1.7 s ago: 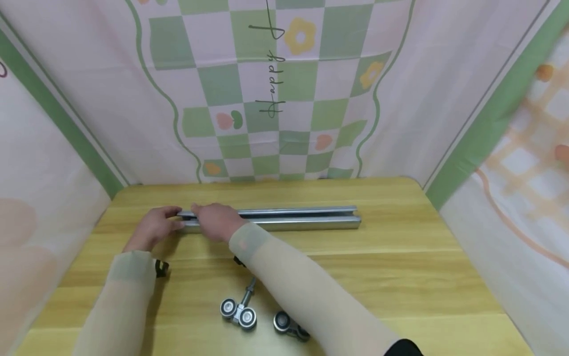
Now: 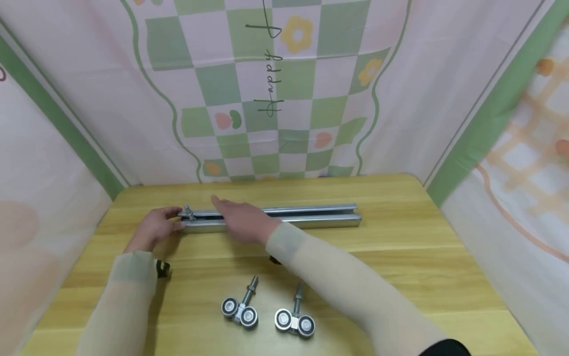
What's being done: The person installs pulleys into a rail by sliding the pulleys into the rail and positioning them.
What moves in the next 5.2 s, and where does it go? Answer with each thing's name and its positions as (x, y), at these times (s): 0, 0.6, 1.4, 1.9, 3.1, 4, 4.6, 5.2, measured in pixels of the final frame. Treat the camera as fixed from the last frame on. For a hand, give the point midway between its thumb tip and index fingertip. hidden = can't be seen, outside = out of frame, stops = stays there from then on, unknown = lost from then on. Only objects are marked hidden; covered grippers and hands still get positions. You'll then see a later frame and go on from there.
metal four-wheel pulley with bolt: (295, 318) (295, 318) (295, 320) (304, 315) (320, 288) (323, 281) (319, 283) (325, 279)
right hand: (232, 210) (305, 272) (310, 288) (314, 285) (325, 259) (332, 252) (334, 271) (340, 267)

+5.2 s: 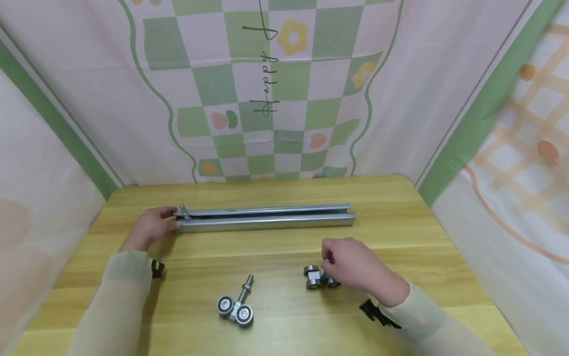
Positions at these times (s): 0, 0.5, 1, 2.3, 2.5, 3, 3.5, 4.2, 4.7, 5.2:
metal four-wheel pulley with bolt: (320, 276) (339, 271) (357, 266) (374, 257) (379, 250) (384, 230) (378, 218) (368, 216) stops
right hand: (335, 264) (355, 259) (374, 254) (392, 244) (397, 238) (403, 217) (399, 204) (386, 200) (379, 200) (378, 199)

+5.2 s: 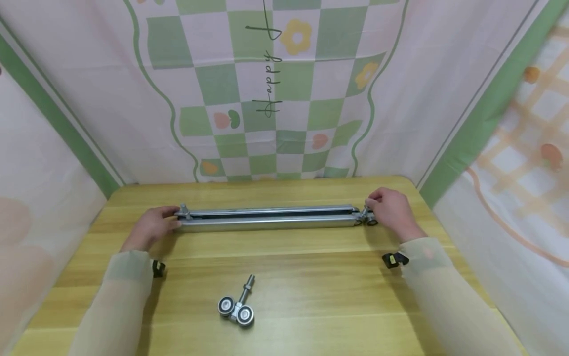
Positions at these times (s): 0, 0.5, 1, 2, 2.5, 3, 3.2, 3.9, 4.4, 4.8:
metal four-wheel pulley with bolt: (365, 216) (362, 215) (357, 214) (351, 212) (350, 212) (342, 211) (339, 211) (331, 211) (325, 211) (318, 211)
right hand: (379, 200) (378, 199) (370, 199) (363, 200) (363, 199) (356, 199) (352, 200) (344, 200) (337, 200) (329, 201)

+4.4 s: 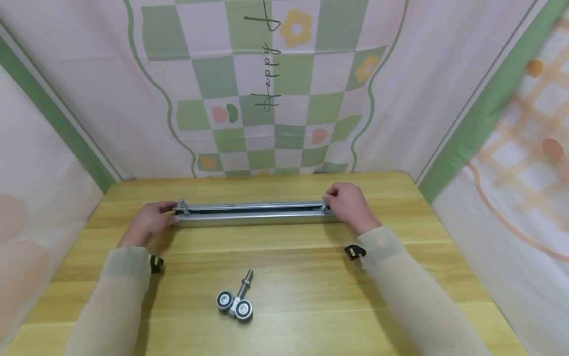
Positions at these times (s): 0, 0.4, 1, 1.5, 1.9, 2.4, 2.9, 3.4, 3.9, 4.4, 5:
metal four-wheel pulley with bolt: (325, 207) (317, 207) (306, 208) (293, 209) (286, 209) (280, 210) (277, 210) (270, 211) (266, 212) (261, 212) (259, 211)
right hand: (336, 196) (329, 197) (317, 198) (303, 199) (296, 200) (290, 201) (287, 202) (280, 202) (275, 203) (270, 203) (269, 200)

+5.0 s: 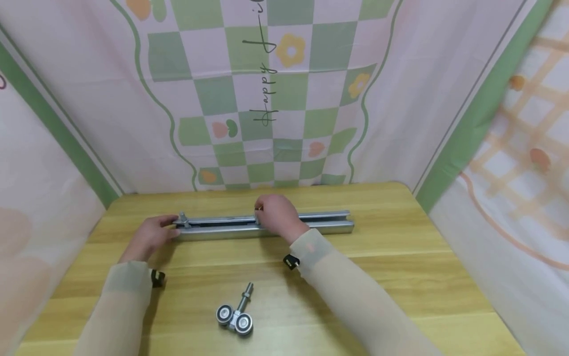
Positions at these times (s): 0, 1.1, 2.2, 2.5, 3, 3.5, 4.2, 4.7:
metal four-wheel pulley with bolt: (258, 221) (244, 222) (227, 222) (222, 222) (217, 221) stops
right hand: (268, 210) (261, 217) (241, 222) (238, 223) (230, 220) (228, 220) (237, 226) (264, 269)

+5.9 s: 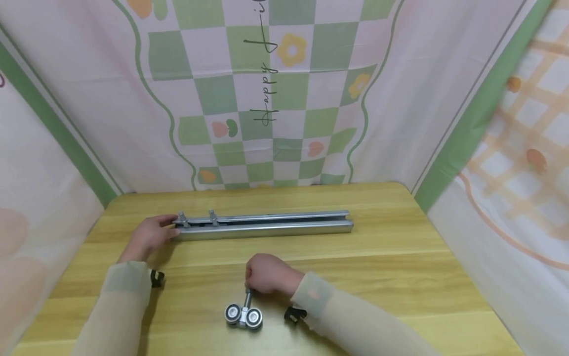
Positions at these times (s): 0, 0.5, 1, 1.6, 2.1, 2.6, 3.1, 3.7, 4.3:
metal four-wheel pulley with bolt: (244, 311) (270, 302) (271, 303) (282, 303) (283, 302) (286, 296) (286, 288) (288, 297) (288, 298)
right hand: (261, 286) (282, 275) (283, 286) (293, 288) (292, 286) (292, 273) (299, 267) (298, 284) (303, 289)

